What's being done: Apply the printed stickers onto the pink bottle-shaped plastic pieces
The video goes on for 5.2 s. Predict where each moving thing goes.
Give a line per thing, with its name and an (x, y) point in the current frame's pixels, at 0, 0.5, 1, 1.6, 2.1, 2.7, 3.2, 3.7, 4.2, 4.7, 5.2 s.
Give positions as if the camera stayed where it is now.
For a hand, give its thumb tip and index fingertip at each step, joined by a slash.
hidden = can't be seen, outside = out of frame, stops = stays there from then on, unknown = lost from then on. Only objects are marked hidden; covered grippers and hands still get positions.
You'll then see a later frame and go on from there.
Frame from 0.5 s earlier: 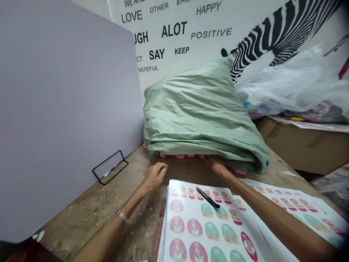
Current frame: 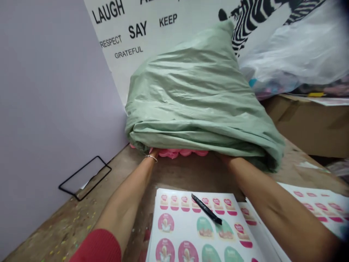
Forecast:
black tweezers: (207, 209) (207, 209) (199, 210) (238, 254) outside (181, 214) (182, 217) (184, 218) (181, 208) (179, 209) (189, 213)
heap of plain pink plastic bottles: (177, 164) (184, 172) (186, 170) stops
pink bottle-shaped plastic piece: hidden hidden (180, 180) outside outside (150, 261) (150, 261) (150, 259) outside outside outside
round pink printed sticker: hidden hidden hidden hidden hidden hidden hidden (165, 246) (162, 233) (161, 235) (150, 235)

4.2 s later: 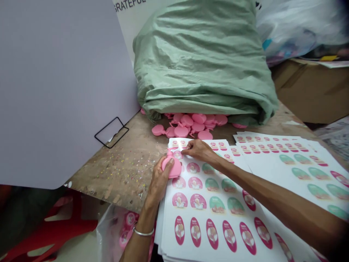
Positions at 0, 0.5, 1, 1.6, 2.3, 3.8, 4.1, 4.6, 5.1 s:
black tweezers: (188, 148) (186, 149) (196, 142) (223, 180) (219, 180) (221, 178) (221, 178) (222, 177) (217, 166)
pink bottle-shaped plastic piece: (172, 167) (184, 185) (183, 186) (194, 186) (194, 188) (197, 187) (195, 186) (194, 182) (192, 178)
round pink printed sticker: (177, 154) (176, 155) (175, 139) (201, 189) (198, 190) (198, 188) (197, 187) (195, 183) (193, 177)
left hand: (175, 160)/(174, 156) (189, 177)/(189, 169) (189, 178)/(191, 174) (189, 171)/(197, 171) (189, 170)/(200, 172) (192, 179)/(202, 174) (184, 169)/(203, 172) (184, 167)/(201, 169) (190, 169)/(193, 167)
right hand: (184, 151)/(189, 153) (182, 153)/(187, 153) (182, 134)/(191, 142) (209, 184)/(203, 179) (206, 186)/(201, 179) (207, 183)/(202, 178) (208, 182)/(204, 178) (212, 177)/(204, 174) (200, 175)/(210, 151)

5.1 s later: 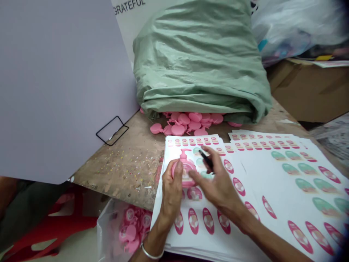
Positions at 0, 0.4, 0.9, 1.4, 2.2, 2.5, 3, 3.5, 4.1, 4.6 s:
black tweezers: (207, 160) (205, 136) (198, 147) (185, 164) (200, 159) (200, 161) (198, 161) (209, 157) (202, 164) (201, 164)
pink bottle-shaped plastic piece: (184, 172) (148, 158) (145, 148) stops
pink bottle-shaped plastic piece: (178, 130) (178, 130) (175, 127) (179, 159) (174, 164) (177, 165) (177, 168) (175, 165) (178, 167) (178, 167)
round pink printed sticker: (185, 171) (148, 158) (145, 147) stops
round pink printed sticker: hidden (188, 163) (188, 163) (188, 163) (188, 163) (188, 163) (188, 164) (189, 158) (180, 167) (179, 167)
left hand: (181, 163)/(185, 162) (145, 151)/(145, 157) (182, 188)/(182, 172) (179, 152)/(180, 148) (180, 156)/(179, 156) (181, 157)/(182, 156) (183, 159)/(183, 157) (170, 150)/(178, 156) (167, 151)/(183, 156) (167, 151)/(183, 155)
right hand: (190, 168)/(201, 147) (195, 136)/(198, 136) (178, 123)/(188, 131) (178, 171)/(184, 168) (197, 158)/(197, 159) (197, 160)/(198, 162) (192, 161)/(197, 162) (197, 156)/(201, 158) (187, 163)/(185, 161) (187, 163)/(185, 161)

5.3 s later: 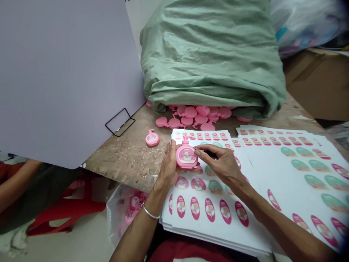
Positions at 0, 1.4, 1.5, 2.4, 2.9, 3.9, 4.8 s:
black tweezers: (209, 154) (210, 144) (199, 141) (208, 150) (213, 155) (208, 168) (222, 163)
pink bottle-shaped plastic piece: (187, 156) (184, 157) (187, 161) (162, 144) (155, 151) stops
pink bottle-shaped plastic piece: (208, 127) (208, 127) (208, 127) (189, 145) (174, 160) (180, 165) (181, 163)
round pink printed sticker: (187, 155) (184, 155) (187, 160) (165, 153) (155, 150) stops
round pink printed sticker: (196, 169) (196, 169) (196, 169) (196, 169) (196, 169) (196, 169) (201, 163)
left hand: (175, 141)/(191, 144) (194, 154)/(190, 148) (200, 165)/(194, 154) (172, 138)/(172, 137) (181, 153)/(180, 152) (183, 160)/(181, 157) (183, 158)/(180, 153)
right hand: (195, 152)/(194, 151) (193, 150)/(201, 137) (187, 152)/(197, 132) unknown

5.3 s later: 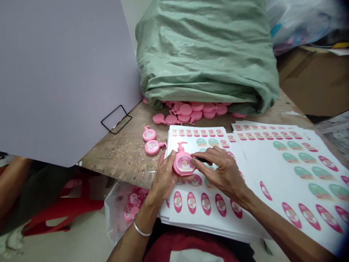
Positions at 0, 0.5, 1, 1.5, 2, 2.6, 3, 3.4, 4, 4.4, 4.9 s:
black tweezers: (202, 159) (203, 159) (203, 158) (203, 158) (202, 157) (204, 138) (197, 134) (188, 130) (188, 148) stops
pink bottle-shaped plastic piece: (184, 164) (185, 163) (185, 163) (185, 163) (185, 162) (173, 168) (152, 150) (148, 151) stops
pink bottle-shaped plastic piece: (171, 119) (171, 119) (171, 119) (171, 119) (171, 119) (171, 119) (171, 119) (169, 145) (168, 153) stops
round pink printed sticker: (185, 164) (186, 163) (186, 163) (186, 162) (186, 161) (173, 166) (159, 157) (148, 150) stops
round pink printed sticker: hidden hidden hidden hidden hidden hidden hidden (178, 165) (178, 165) (178, 165) (177, 156)
left hand: (178, 151)/(180, 148) (180, 151)/(184, 151) (180, 151)/(185, 150) (176, 149)/(184, 150) (188, 155)/(189, 151) (177, 161)/(176, 157) (154, 144)/(153, 141) (170, 141)/(172, 140) (172, 144)/(170, 143) stops
right hand: (194, 160)/(192, 157) (194, 159)/(194, 158) (194, 158)/(194, 158) (194, 158)/(194, 158) (194, 157)/(195, 156) (190, 145)/(195, 134) (177, 117)/(183, 124) (184, 131)/(182, 132) (186, 148)/(187, 150) stops

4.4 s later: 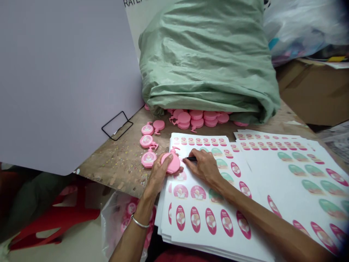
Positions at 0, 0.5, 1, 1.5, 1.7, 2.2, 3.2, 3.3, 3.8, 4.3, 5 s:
black tweezers: (191, 159) (193, 159) (193, 155) (203, 166) (207, 171) (206, 171) (205, 169) (203, 168) (193, 158) (159, 133) (191, 155)
pink bottle-shaped plastic piece: (171, 163) (168, 163) (175, 189) (177, 176) (182, 176) (182, 174) (182, 174) (180, 173) (178, 177) (134, 161) (133, 161)
pink bottle-shaped plastic piece: (159, 125) (159, 125) (159, 125) (159, 125) (159, 125) (159, 125) (159, 125) (159, 125) (159, 125) (158, 125) (170, 177)
round pink printed sticker: (181, 175) (179, 167) (179, 161) (184, 171) (185, 175) (182, 174) (183, 173) (181, 172) (177, 177) (133, 160) (133, 160)
left hand: (174, 155)/(174, 153) (172, 155)/(173, 153) (181, 180)/(181, 178) (169, 162)/(179, 162) (171, 160)/(183, 161) (168, 159)/(182, 158) (178, 161)/(180, 157) (186, 165)/(183, 159) (164, 166)/(168, 165) (130, 154)/(133, 155) (173, 165)/(177, 164)
right hand: (186, 159)/(190, 160) (186, 159)/(192, 161) (183, 157)/(189, 159) (193, 165)/(191, 165) (194, 172)/(190, 169) (191, 170)/(190, 169) (189, 168)/(189, 166) (191, 167)/(191, 165) (182, 166)/(190, 149) (158, 136)/(159, 135) (183, 157)/(184, 160)

